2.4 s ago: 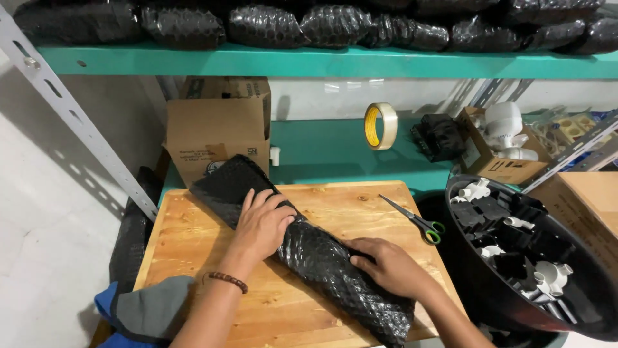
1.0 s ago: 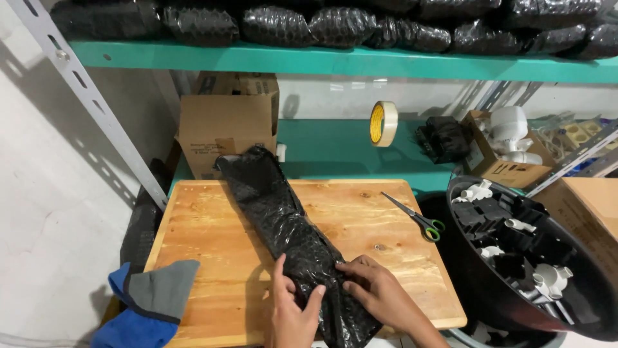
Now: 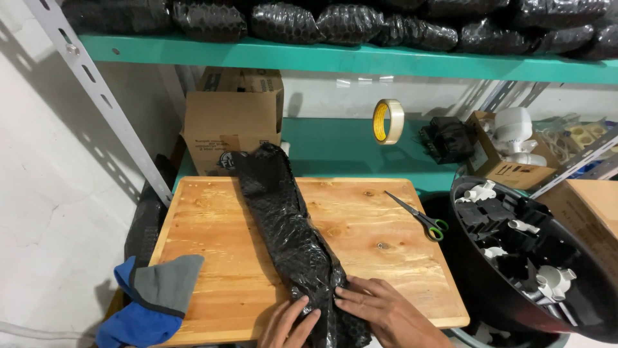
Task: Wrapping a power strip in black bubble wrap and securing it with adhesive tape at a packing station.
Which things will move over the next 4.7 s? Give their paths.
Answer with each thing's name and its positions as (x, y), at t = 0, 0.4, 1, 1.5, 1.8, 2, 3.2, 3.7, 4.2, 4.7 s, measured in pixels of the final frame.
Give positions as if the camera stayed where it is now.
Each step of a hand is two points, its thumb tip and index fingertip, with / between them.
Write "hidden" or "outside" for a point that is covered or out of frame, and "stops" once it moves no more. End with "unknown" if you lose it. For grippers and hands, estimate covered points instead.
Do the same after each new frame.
power strip in black bubble wrap: (295, 246) (296, 248) (294, 249) (297, 249) (298, 250) (298, 250) (298, 253) (297, 252) (297, 233) (297, 226)
left hand: (324, 335)/(323, 311) (309, 327)/(325, 314) (299, 324)/(310, 321) (305, 335)/(315, 317) outside/(334, 310) (329, 337)/(331, 316) outside/(331, 318) (305, 342)/(312, 295) (298, 289)/(294, 284) (292, 262)/(284, 280)
right hand: (359, 314)/(334, 301) (354, 328)/(337, 318) (344, 340)/(331, 337) (362, 324)/(349, 301) (341, 306)/(346, 289) (338, 306)/(343, 299) outside/(335, 323) (335, 323)/(327, 308) (338, 271)/(335, 283) (327, 249)/(328, 267)

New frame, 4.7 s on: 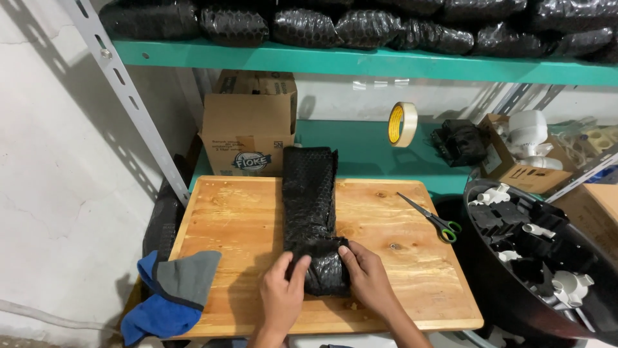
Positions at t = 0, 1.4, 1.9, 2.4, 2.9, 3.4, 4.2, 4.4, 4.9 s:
left hand: (307, 259)/(299, 276) (288, 245)/(274, 269) (285, 248)/(290, 241) (327, 261)/(286, 242) (311, 279)/(285, 239) (297, 264)/(283, 225) (305, 249)/(292, 212) stops
right hand: (341, 247)/(342, 265) (326, 236)/(337, 252) (323, 237)/(328, 243) (321, 238)/(327, 245) (313, 261)/(316, 270) (304, 252)/(309, 262) (363, 79)/(358, 89) (363, 80)/(361, 91) (359, 94)/(360, 105)

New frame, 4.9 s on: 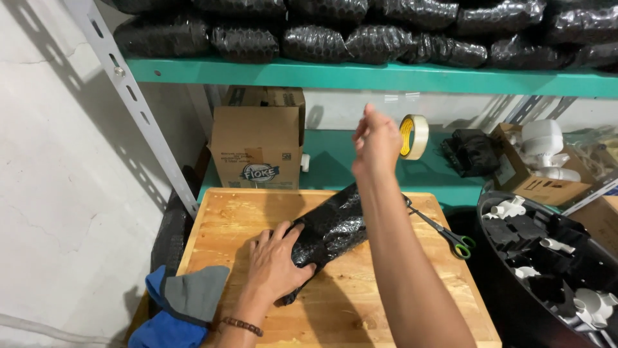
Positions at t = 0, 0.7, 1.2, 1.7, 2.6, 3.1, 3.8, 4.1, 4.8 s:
small clear tape strip: (369, 104) (322, 268) (321, 261) (320, 264) (318, 263) (320, 263) hidden hidden hidden
right hand: (369, 107)/(370, 119) (330, 272)/(329, 276) (327, 268)/(331, 282) (323, 265)/(329, 282) (318, 263)/(327, 285) (315, 269)/(333, 282) (318, 258)/(319, 253) (332, 248)/(332, 246) (336, 263)/(330, 233)

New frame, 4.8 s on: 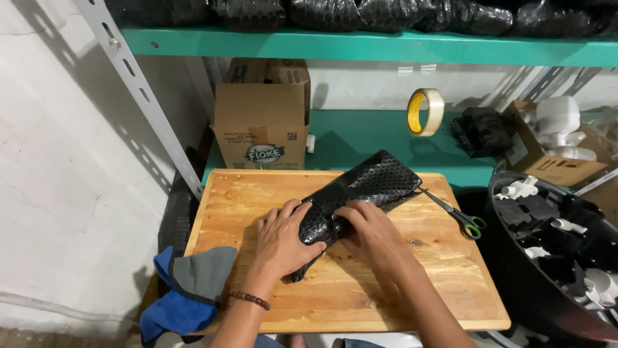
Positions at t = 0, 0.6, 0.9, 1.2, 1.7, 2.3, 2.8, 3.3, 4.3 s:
power strip in black bubble wrap: (344, 204) (344, 203) (346, 209) (348, 230) (328, 263) (272, 260) (267, 259) (266, 260) (265, 253)
left hand: (322, 247)/(308, 206) (321, 242)/(310, 202) (316, 248)/(312, 206) (302, 246)/(313, 205) (317, 233)/(315, 216) (330, 230)/(320, 234) (321, 233)/(319, 228) (329, 259)/(322, 231) (325, 251)/(324, 234)
right hand: (344, 242)/(337, 213) (352, 237)/(345, 200) (351, 201)/(344, 185) (325, 206)/(321, 199) (326, 238)/(329, 221) (338, 239)/(332, 243) (328, 216)/(340, 225) (329, 223)/(340, 235) (409, 66)/(404, 77)

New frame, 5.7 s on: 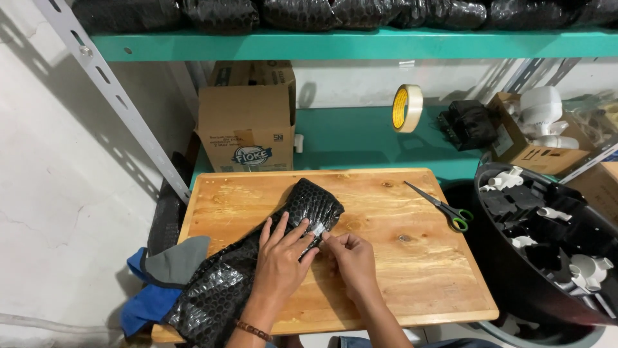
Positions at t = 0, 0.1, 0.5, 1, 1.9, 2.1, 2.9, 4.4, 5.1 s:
power strip in black bubble wrap: (256, 261) (256, 262) (256, 261) (256, 262) (254, 261) (256, 261) (264, 259) (321, 244) (315, 238)
left hand: (317, 251)/(313, 234) (317, 251)/(314, 234) (317, 250)/(313, 235) (317, 250)/(313, 235) (315, 251)/(312, 234) (315, 250)/(312, 234) (325, 241)/(321, 228) (327, 298)/(314, 230) (329, 255)/(323, 252)
right hand: (324, 233)/(333, 251) (323, 231)/(336, 251) (321, 234)/(334, 252) (322, 242)/(322, 251) (321, 252)/(311, 222) (319, 253)/(323, 210) (331, 247)/(336, 233) (361, 233)/(359, 229) (364, 253)/(351, 243)

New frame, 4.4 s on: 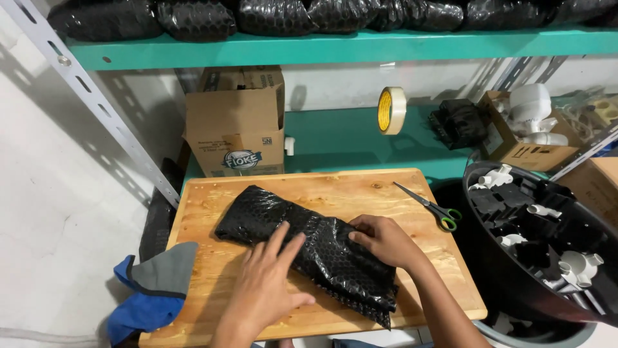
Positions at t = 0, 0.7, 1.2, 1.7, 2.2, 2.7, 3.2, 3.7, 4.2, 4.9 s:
power strip in black bubble wrap: (311, 247) (304, 241) (307, 238) (311, 242) (308, 242) (309, 241) (309, 243) (306, 239) stops
left hand: (315, 302)/(302, 233) (318, 258)/(312, 255) (299, 253)/(303, 251) (288, 281)/(296, 269) (311, 289)/(301, 262) (301, 291)/(297, 261) (303, 283)/(302, 255) (304, 293)/(313, 266) (321, 317)/(331, 295) (322, 297)/(322, 299)
right hand: (351, 235)/(348, 231) (353, 255)/(341, 245) (336, 263)/(338, 249) (350, 246)/(344, 240) (351, 260)/(338, 236) (310, 285)/(314, 264) (327, 309)/(308, 289) (327, 305)/(333, 282) (346, 276)/(353, 266) (362, 317)/(335, 286)

